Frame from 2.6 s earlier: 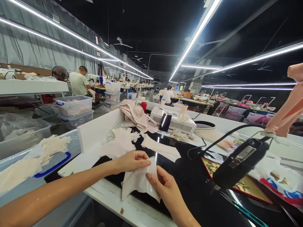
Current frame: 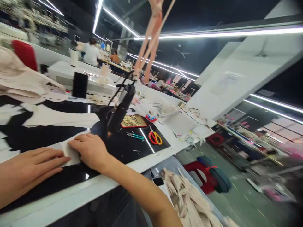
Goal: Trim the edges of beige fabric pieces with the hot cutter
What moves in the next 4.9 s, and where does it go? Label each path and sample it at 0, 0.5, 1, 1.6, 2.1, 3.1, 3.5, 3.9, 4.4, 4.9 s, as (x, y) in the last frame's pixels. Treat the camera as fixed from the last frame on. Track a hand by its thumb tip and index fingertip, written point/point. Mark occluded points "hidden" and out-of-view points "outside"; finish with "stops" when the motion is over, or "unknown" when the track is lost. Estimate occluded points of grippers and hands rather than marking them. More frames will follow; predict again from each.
beige fabric piece: (66, 150) hidden hidden (58, 159) (52, 160) (51, 158) (52, 156) (53, 157) (50, 160) (48, 158)
black handheld hot cutter: (120, 110) (120, 110) (133, 110) (120, 120) (110, 128) (106, 127) stops
right hand: (77, 147)/(69, 146) (82, 144)/(68, 144) (128, 111)/(143, 100) (101, 124)/(115, 116) (88, 136)/(104, 123) (82, 136)/(102, 117) (82, 135)/(104, 114) stops

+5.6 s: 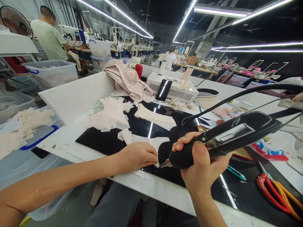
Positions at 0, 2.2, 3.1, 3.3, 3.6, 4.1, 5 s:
beige fabric piece: (143, 141) (144, 153) (136, 149) stops
black handheld hot cutter: (223, 139) (232, 147) (232, 129) (231, 128) (233, 126) (230, 126) (235, 126)
left hand: (157, 164)/(156, 166) (149, 174)/(154, 174) (169, 158)/(163, 161) (170, 159)/(165, 161) (170, 155)/(166, 160) (173, 153)/(169, 157) (173, 155)/(169, 159)
right hand: (192, 137)/(215, 124) (200, 145)/(216, 131) (209, 125)/(224, 126) (208, 125)/(223, 126) (206, 124)/(224, 123) (203, 124)/(223, 118) (206, 124)/(226, 119)

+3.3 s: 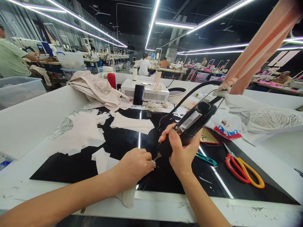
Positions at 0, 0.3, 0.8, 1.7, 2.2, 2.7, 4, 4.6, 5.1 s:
black handheld hot cutter: (187, 127) (188, 125) (186, 125) (189, 125) (192, 128) (191, 128) (187, 124) (189, 128) (194, 134)
left hand: (151, 166)/(147, 170) (151, 162)/(147, 168) (152, 160)/(150, 164) (152, 162)/(150, 166) (152, 162)/(150, 166) (150, 167)/(149, 165) (150, 163)/(150, 165) (150, 163)/(150, 163) (144, 165)/(145, 165)
right hand: (168, 128)/(182, 126) (167, 127)/(182, 123) (166, 127)/(181, 118) (167, 127)/(182, 119) (170, 129)/(184, 126) (170, 129)/(184, 126) (167, 126)/(181, 121) (169, 130)/(182, 126) (171, 135)/(187, 129)

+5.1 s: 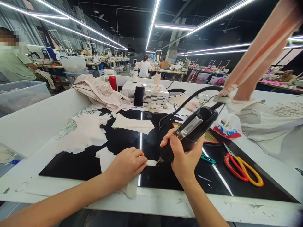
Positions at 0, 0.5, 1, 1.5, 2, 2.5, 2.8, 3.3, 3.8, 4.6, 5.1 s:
beige fabric piece: (113, 163) (116, 164) (118, 164) (118, 163) (118, 162) (118, 163) (119, 163) (118, 162) (118, 162) (121, 160) (126, 158)
black handheld hot cutter: (189, 132) (192, 133) (194, 134) (195, 135) (185, 128) (179, 127) (186, 129) (184, 133) (190, 134) (194, 139) (198, 146)
left hand: (145, 163)/(145, 164) (142, 162)/(144, 163) (143, 170)/(150, 175) (140, 167)/(146, 171) (142, 168)/(147, 172) (143, 168)/(148, 171) (141, 168)/(148, 171) (143, 168)/(149, 167) (141, 167)/(147, 171) (129, 172)/(138, 175) (130, 169)/(140, 173)
right hand: (169, 133)/(184, 128) (170, 136)/(186, 129) (171, 136)/(187, 132) (171, 137)/(188, 131) (167, 129)/(181, 125) (163, 129)/(176, 125) (168, 130)/(184, 124) (164, 134)/(180, 124) (170, 135)/(189, 121) (171, 141)/(187, 135) (170, 146)/(189, 138)

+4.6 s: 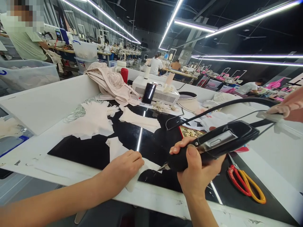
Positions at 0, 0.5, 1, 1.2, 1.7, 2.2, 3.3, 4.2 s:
beige fabric piece: (125, 153) (130, 151) (131, 154) (131, 153) (133, 152) (133, 151) (132, 150) (134, 154)
black handheld hot cutter: (213, 145) (218, 152) (220, 157) (219, 156) (205, 139) (202, 136) (187, 129) (197, 138)
left hand: (132, 165)/(140, 169) (134, 162)/(143, 168) (145, 186)/(148, 169) (148, 197)/(152, 170) (145, 197)/(152, 171) (146, 197)/(152, 171) (147, 197)/(152, 172) (122, 152)/(136, 157)
right hand: (186, 142)/(204, 139) (186, 148)/(207, 143) (187, 152)/(203, 152) (186, 153)/(201, 153) (181, 136)/(198, 132) (179, 134)/(195, 130) (168, 127)/(183, 124) (180, 135)/(191, 132)

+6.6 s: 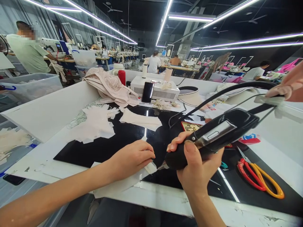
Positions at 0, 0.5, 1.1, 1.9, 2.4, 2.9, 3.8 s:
beige fabric piece: (129, 180) (133, 161) (132, 159) (132, 158) (133, 156) (138, 159) (138, 161)
black handheld hot cutter: (212, 137) (208, 138) (208, 138) (205, 136) (204, 134) (190, 129) (184, 126)
left hand: (151, 160)/(155, 160) (155, 172)/(154, 174) (149, 170)/(154, 169) (148, 172)/(152, 169) (143, 170)/(149, 169) (144, 171)/(150, 167) (144, 181)/(148, 165)
right hand: (183, 138)/(200, 132) (180, 138)/(196, 133) (179, 138)/(197, 132) (177, 137)/(196, 128) (174, 134)/(195, 126) (167, 131)/(183, 126) (162, 127)/(175, 125)

